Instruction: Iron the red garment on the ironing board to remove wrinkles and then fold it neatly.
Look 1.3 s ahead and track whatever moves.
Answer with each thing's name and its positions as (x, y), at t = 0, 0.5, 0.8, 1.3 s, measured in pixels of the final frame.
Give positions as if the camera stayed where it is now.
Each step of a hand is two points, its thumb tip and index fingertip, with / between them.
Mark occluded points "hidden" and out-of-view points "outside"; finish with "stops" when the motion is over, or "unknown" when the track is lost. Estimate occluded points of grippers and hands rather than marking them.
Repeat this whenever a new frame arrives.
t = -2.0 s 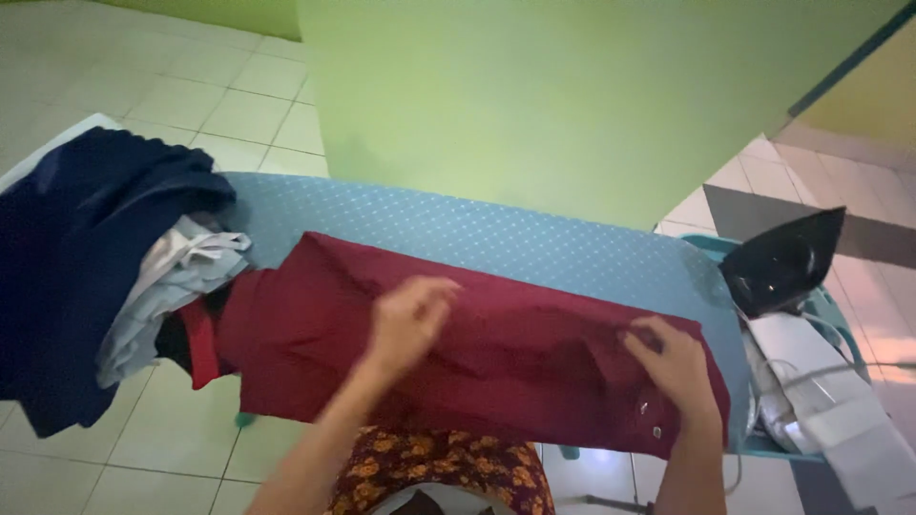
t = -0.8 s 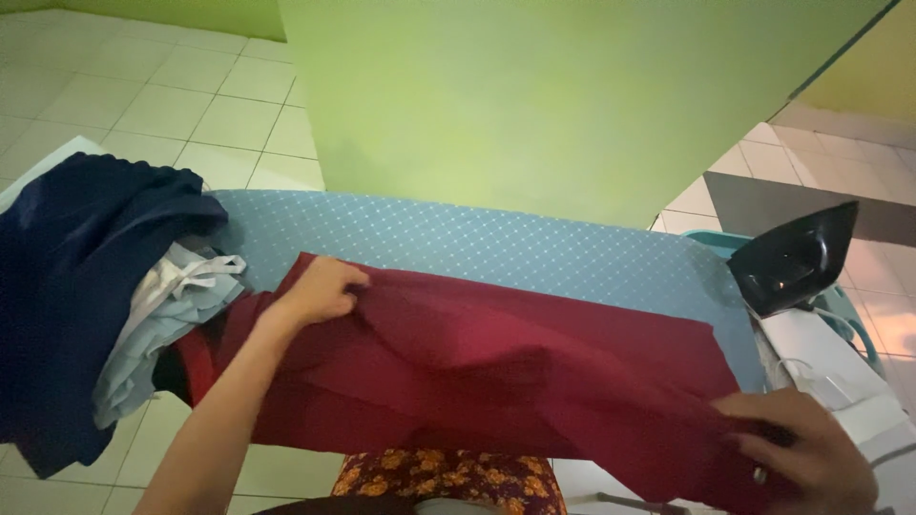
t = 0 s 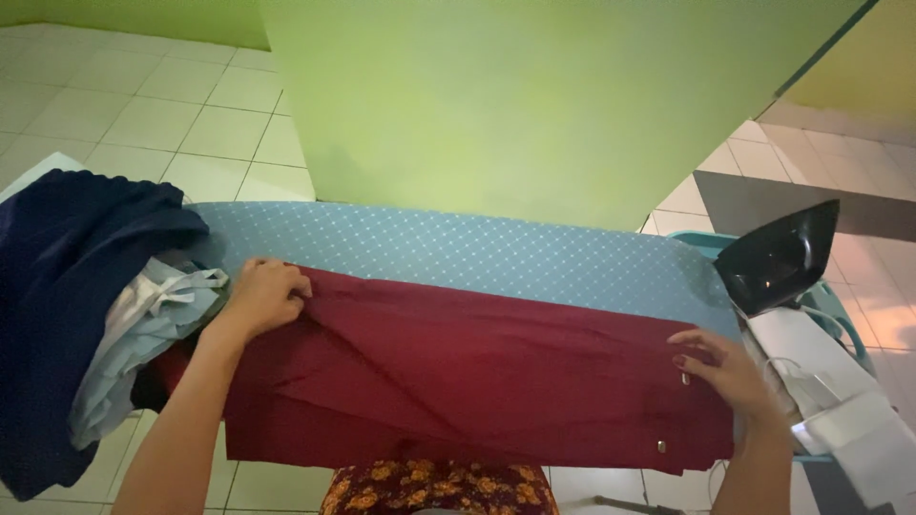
dark red garment: (472, 378) (468, 379) (467, 382) (454, 380)
left hand: (298, 297)/(308, 298) (306, 275)/(304, 274) (301, 273)/(298, 273) (462, 363)/(448, 320)
right hand: (676, 364)/(667, 349) (658, 323)/(666, 321) (666, 329)/(672, 331) (461, 379)/(478, 330)

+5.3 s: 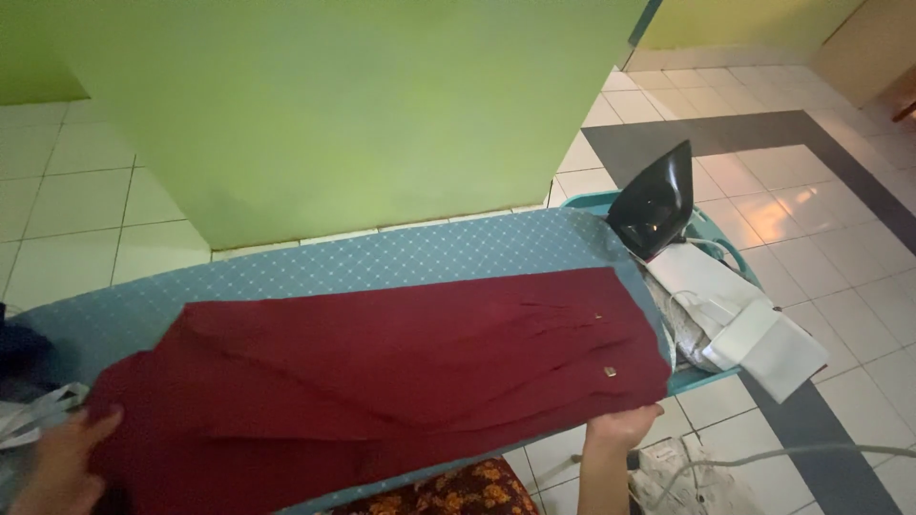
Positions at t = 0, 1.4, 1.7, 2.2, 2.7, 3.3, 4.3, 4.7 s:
dark red garment: (379, 389) (253, 419) (267, 402) (281, 415) (287, 416) (258, 431) stops
left hand: (113, 452)/(140, 395) (364, 311)/(428, 303) (337, 336)/(383, 316) (368, 325)/(385, 320) (340, 340)/(360, 334) (353, 395)/(338, 351) (422, 393)/(414, 381) (375, 386)/(370, 391)
right hand: outside/(684, 476) (415, 351)/(412, 291) (370, 358)/(377, 312) (451, 274)/(436, 279) (416, 309)/(431, 301) (402, 368)/(418, 331) (425, 409)/(435, 362) (421, 410)/(434, 363)

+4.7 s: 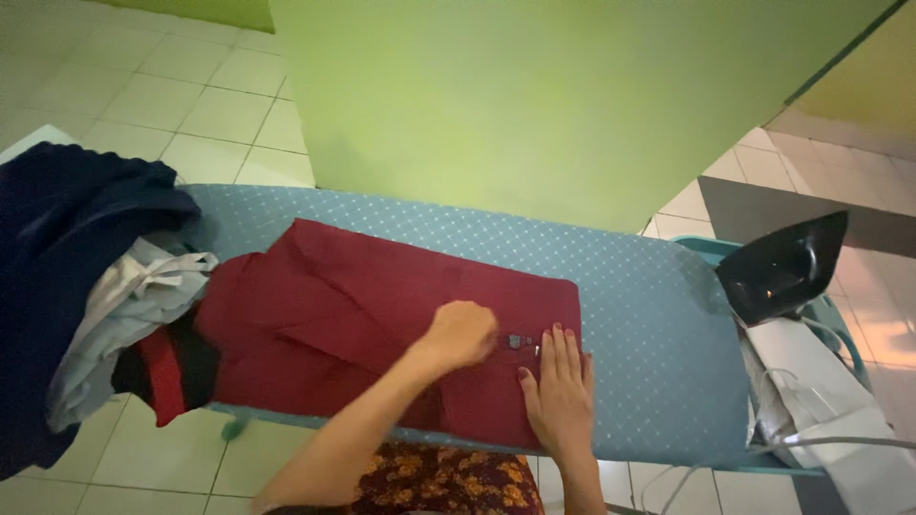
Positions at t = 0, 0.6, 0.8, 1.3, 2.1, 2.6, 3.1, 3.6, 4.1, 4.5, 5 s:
dark red garment: (394, 333) (391, 336) (390, 338) (392, 340) (389, 339) (394, 342) (408, 359) stops
left hand: (484, 335)/(477, 339) (477, 360)/(484, 345) (475, 361)/(481, 344) (453, 365)/(455, 332) (472, 376)/(476, 363) (463, 340)/(459, 336) (524, 373)/(514, 326) (530, 376)/(511, 323) (520, 364)/(503, 315) (515, 348)/(490, 301) (466, 292)/(469, 270)
right hand: (525, 371)/(547, 333) (514, 368)/(515, 357) (519, 356)/(513, 360) (508, 359)/(514, 358) (501, 378)/(498, 355) (515, 354)/(513, 350) (529, 368)/(547, 333) (530, 365)/(546, 331) (528, 356)/(551, 326) (529, 339)/(559, 313) (734, 300)/(805, 312)

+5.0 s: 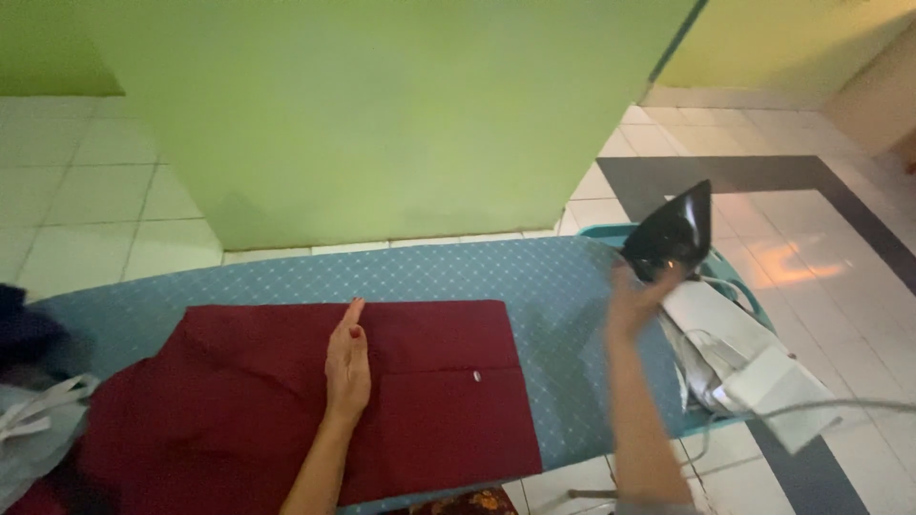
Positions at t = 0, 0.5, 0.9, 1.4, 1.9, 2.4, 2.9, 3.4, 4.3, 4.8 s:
dark red garment: (315, 405) (315, 405) (315, 405) (315, 405) (315, 405) (315, 405) (315, 405) (315, 405) (315, 405) (350, 425)
black clothes iron: (670, 236) (666, 232) (630, 204) (463, 330) (439, 304) (515, 383) (433, 430) (544, 477) (402, 482) (386, 486)
left hand: (357, 325)/(362, 301) (338, 324)/(362, 302) (341, 325)/(355, 299) (325, 334)/(339, 305) (334, 337)/(329, 308) (318, 338)/(331, 311) (291, 352)/(314, 318) (427, 447)/(437, 409) outside outside
right hand: (613, 265)/(669, 262) (657, 251)/(679, 241) (641, 199)/(663, 195) (470, 308)/(481, 306) (446, 282)/(451, 284) (497, 364)/(520, 352) (408, 411)/(444, 404) (529, 477)/(553, 449) (377, 478)/(413, 450) (365, 490)/(402, 457)

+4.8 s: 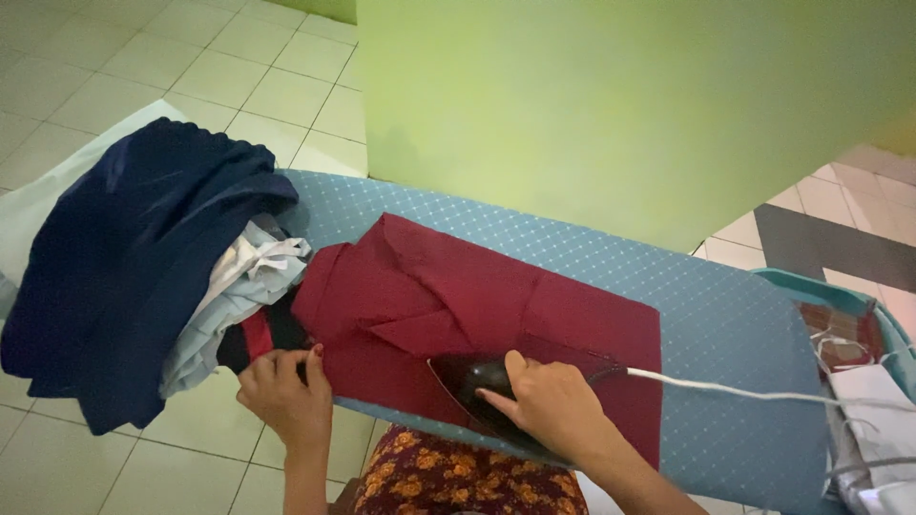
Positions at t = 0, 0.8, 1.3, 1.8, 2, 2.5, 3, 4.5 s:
black clothes iron: (501, 403) (493, 422) (525, 364) (487, 290) (468, 269) (428, 227) (439, 221) (719, 493)
left hand: (313, 345)/(307, 357) (309, 338)/(301, 348) (419, 338)/(400, 308) (415, 333)/(386, 291) (413, 331)/(383, 290) (410, 330)/(377, 290) (412, 333)/(380, 293) (614, 422)/(601, 361)
right hand: (482, 399)/(522, 385) (477, 425)/(509, 396) (512, 339)/(538, 337) (471, 256)/(497, 262) (453, 239)/(479, 241) (411, 195)/(438, 194) (435, 199)/(452, 185) (727, 480)/(760, 484)

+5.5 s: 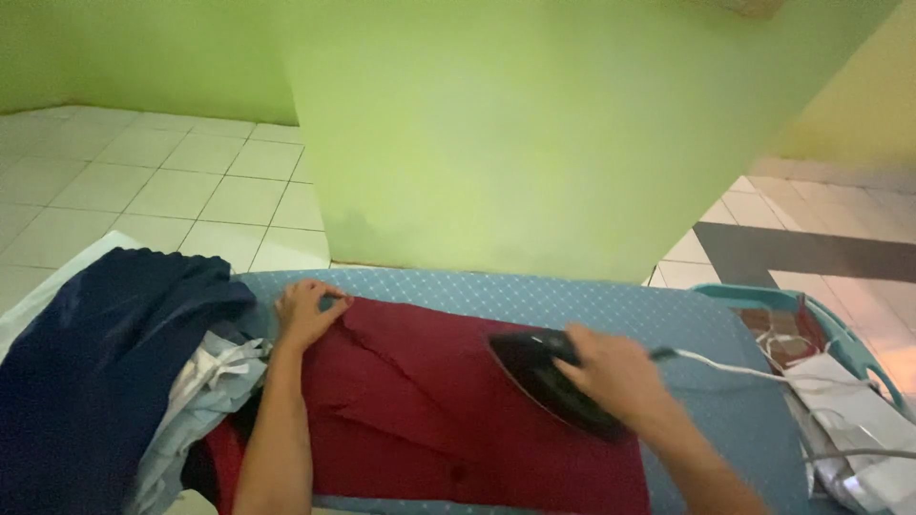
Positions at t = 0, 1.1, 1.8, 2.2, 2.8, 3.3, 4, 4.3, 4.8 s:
dark red garment: (444, 408) (425, 381) stops
black clothes iron: (558, 376) (430, 290) (543, 344) (516, 331) (647, 339) (796, 303) (790, 297) (786, 298) (796, 296)
left hand: (349, 300)/(341, 299) (344, 298)/(329, 279) (344, 299)/(330, 280) (406, 305)/(400, 287) (549, 387)/(525, 339) (547, 380)/(525, 333) (547, 376)/(525, 331) (544, 375)/(523, 330) (557, 372)/(529, 337)
right hand: (557, 366)/(572, 348) (433, 285)/(428, 262) (550, 334)/(542, 315) (520, 324)/(523, 307) (650, 323)/(664, 312) (811, 302)/(832, 303) (797, 308)/(811, 312) (790, 306)/(820, 311) (680, 354)/(700, 344)

